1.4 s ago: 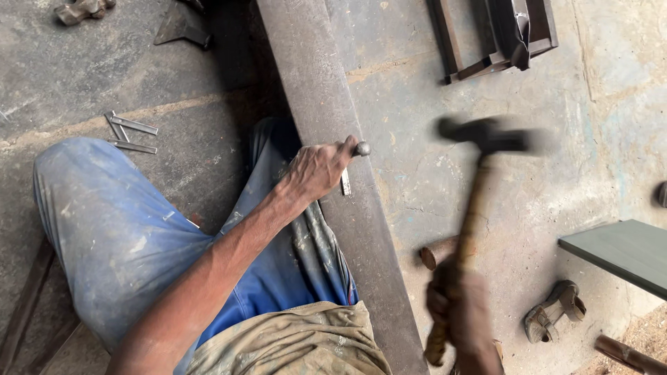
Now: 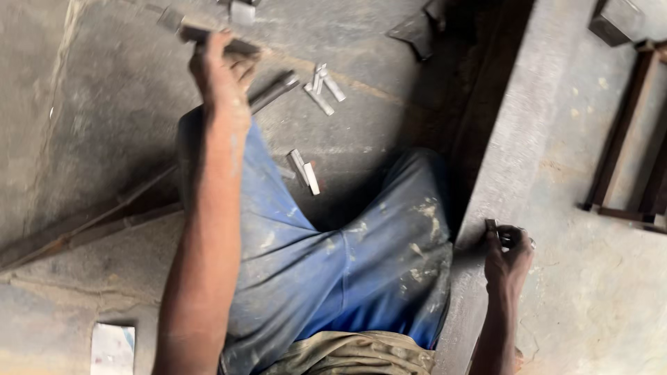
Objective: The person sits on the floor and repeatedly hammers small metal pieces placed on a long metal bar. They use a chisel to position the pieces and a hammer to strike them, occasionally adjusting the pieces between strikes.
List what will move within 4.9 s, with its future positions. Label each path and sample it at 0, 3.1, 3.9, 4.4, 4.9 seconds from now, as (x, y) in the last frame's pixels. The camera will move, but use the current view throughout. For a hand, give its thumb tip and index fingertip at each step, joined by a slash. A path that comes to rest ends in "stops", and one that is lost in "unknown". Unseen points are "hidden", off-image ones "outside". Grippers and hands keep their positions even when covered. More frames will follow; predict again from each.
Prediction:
ball-peen hammer with yellowish wooden handle: hidden hidden hidden (530, 275) (502, 271)
short dark steel chisel: (219, 42) hidden hidden (471, 207) (488, 177)
small flat metal strip: (492, 231) (335, 116) stops

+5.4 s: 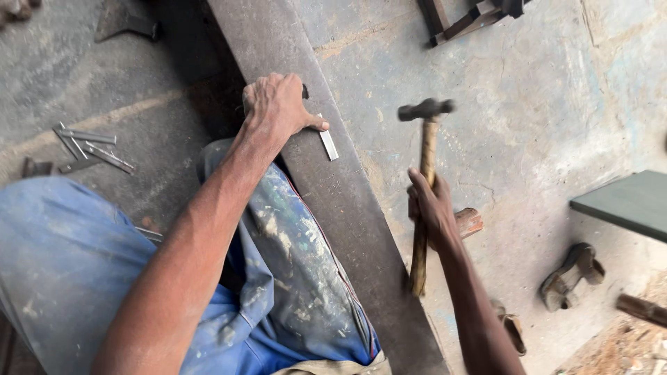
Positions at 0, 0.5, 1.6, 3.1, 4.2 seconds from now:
ball-peen hammer with yellowish wooden handle: (427, 172) (468, 195) (382, 192) (404, 192) (387, 157)
short dark steel chisel: (302, 93) (316, 92) hidden hidden (339, 196)
left hand: (328, 129)/(296, 100) (330, 130)/(298, 113) (336, 124)/(305, 108) (329, 96)/(302, 90) (318, 181)/(326, 151)
right hand: (416, 176)/(417, 187) (412, 224)/(413, 232) (393, 217)/(395, 217) (391, 216)/(391, 223) (399, 172)/(400, 191)

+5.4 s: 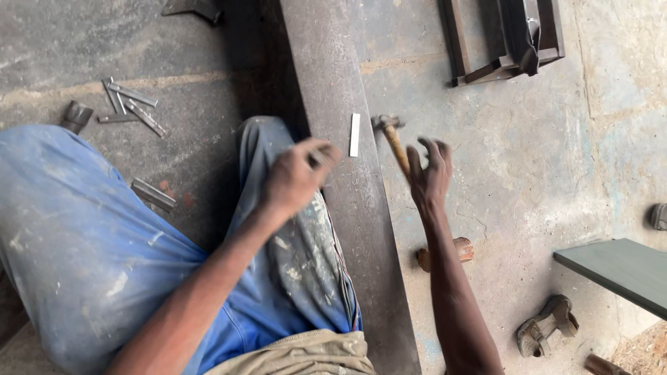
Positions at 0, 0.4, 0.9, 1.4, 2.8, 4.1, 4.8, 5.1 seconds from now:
ball-peen hammer with yellowish wooden handle: (400, 154) (387, 171) (387, 171) (387, 171) (387, 171) (435, 218) (456, 197) (448, 209)
short dark steel chisel: (316, 158) (254, 168) (315, 126) (314, 129) (321, 137) (333, 118) (358, 140) (362, 145)
small flat metal strip: (354, 135) (362, 140) (359, 158) stops
left hand: (326, 159)/(322, 149) (251, 162)/(254, 151) (325, 129)/(312, 112) (323, 139)/(315, 120) (332, 151)/(324, 132) (343, 132)/(335, 123) (354, 147)/(359, 128) (353, 146)/(360, 132)
right hand: (405, 149)/(414, 139) (359, 145)/(368, 121) (383, 192)/(389, 178) (367, 227)/(386, 211) (381, 221)/(389, 220) (429, 290)/(427, 315) (454, 299)/(447, 321) (474, 289)/(473, 314)

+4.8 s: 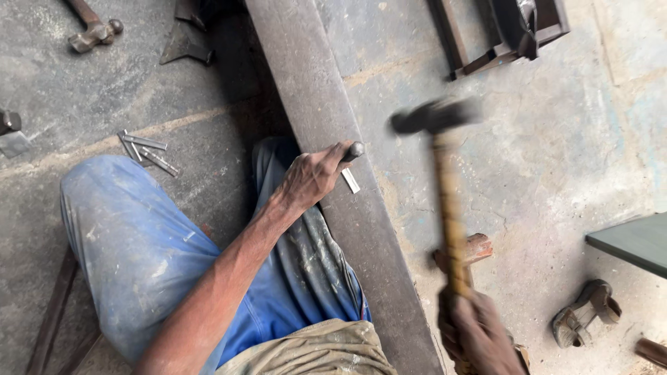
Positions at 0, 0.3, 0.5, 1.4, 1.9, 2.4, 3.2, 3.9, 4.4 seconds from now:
ball-peen hammer with yellowish wooden handle: (448, 203) (445, 213) (443, 219) (443, 221) (424, 220) (428, 193) hidden hidden hidden
short dark steel chisel: (351, 153) (357, 156) (352, 150) (344, 147) (355, 159) (254, 121) outside outside outside
small flat metal strip: (349, 178) (349, 178) (349, 178) (349, 178) (349, 178) (349, 178) (384, 97) (154, 153) (154, 153)
small flat metal strip: hidden hidden hidden hidden hidden hidden hidden (182, 224) (199, 204)
left hand: (348, 161)/(350, 142) (348, 159)/(353, 144) (347, 152)/(350, 136) (347, 157)/(345, 141) (350, 160)/(353, 148) (269, 133)/(260, 120) outside outside outside
right hand: (464, 300)/(460, 322) (477, 293)/(480, 316) (449, 291)/(452, 318) (455, 310)/(452, 331) (444, 290)/(453, 313) (436, 215)/(445, 214) (398, 104)/(397, 93) (208, 231)/(184, 207) (228, 181)/(228, 168)

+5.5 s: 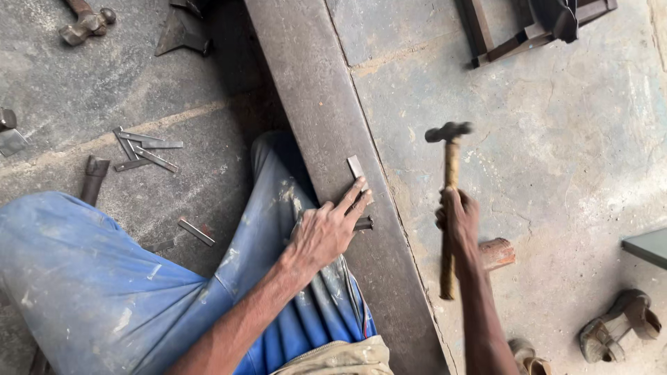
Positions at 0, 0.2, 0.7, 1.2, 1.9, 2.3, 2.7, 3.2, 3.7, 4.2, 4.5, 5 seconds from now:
ball-peen hammer with yellowish wooden handle: (450, 193) (490, 186) (493, 205) (411, 202) (415, 196) (410, 205) (454, 220) (445, 217) (428, 222) (427, 238) (434, 228) (441, 210)
short dark steel chisel: (360, 224) (357, 226) (368, 242) (369, 241) (369, 239) (370, 239) (324, 143) (345, 148) (346, 146) (347, 145) (348, 142) (350, 139)
small flat metal strip: (356, 170) (351, 183) stops
left hand: (344, 215)/(363, 193) (341, 216)/(361, 196) (349, 232)/(357, 210) (348, 232)/(357, 202) (351, 232)/(360, 200) (350, 229)/(361, 202) (351, 160)/(326, 163) (360, 168)/(331, 158) (360, 169)/(331, 151) (361, 167)/(329, 157) (362, 162)/(331, 150) (363, 157)/(334, 152)
right hand: (446, 190)/(444, 196) (477, 208)/(477, 220) (478, 228)/(489, 228) (415, 219)/(427, 215) (420, 218)/(433, 221) (425, 227)/(429, 227) (460, 245)/(470, 257) (437, 238)/(436, 235) (434, 250)/(442, 251) (438, 257)/(444, 256) (435, 253)/(438, 249) (439, 230)/(445, 231)

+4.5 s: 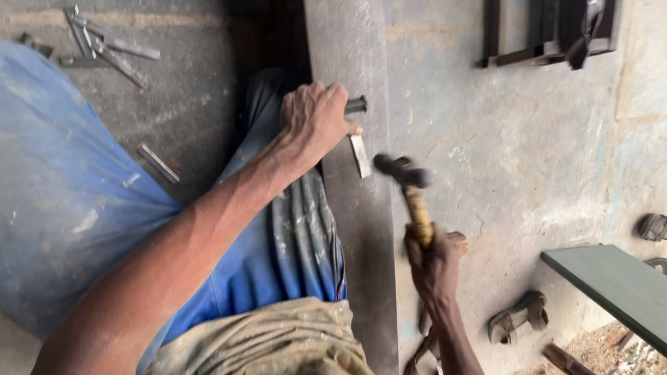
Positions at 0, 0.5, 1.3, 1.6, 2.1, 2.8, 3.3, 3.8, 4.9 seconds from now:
ball-peen hammer with yellowish wooden handle: (418, 214) (422, 198) (421, 162) (421, 162) (421, 162) (421, 162) (421, 162) (421, 162) (444, 187)
short dark steel chisel: (352, 105) (355, 103) (263, 95) (301, 105) (334, 101) (335, 109) (328, 112) (330, 112) (350, 136)
small flat metal strip: (360, 154) (360, 154) (369, 143) (365, 147) (363, 149) (364, 160) stops
left hand: (360, 131)/(333, 108) (363, 125)/(335, 111) (274, 106)/(267, 94) (312, 116)/(307, 100) (346, 115)/(339, 86) (348, 126)/(339, 96) (339, 129)/(331, 101) (345, 131)/(331, 102) (351, 144)/(354, 119)
right hand: (408, 237)/(411, 233) (412, 216)/(416, 218) (364, 172)/(377, 169) (358, 175)/(376, 168) (351, 180)/(366, 171) (370, 197)/(410, 189) (355, 203)/(403, 192) (375, 200)/(394, 206) (412, 214)/(408, 227)

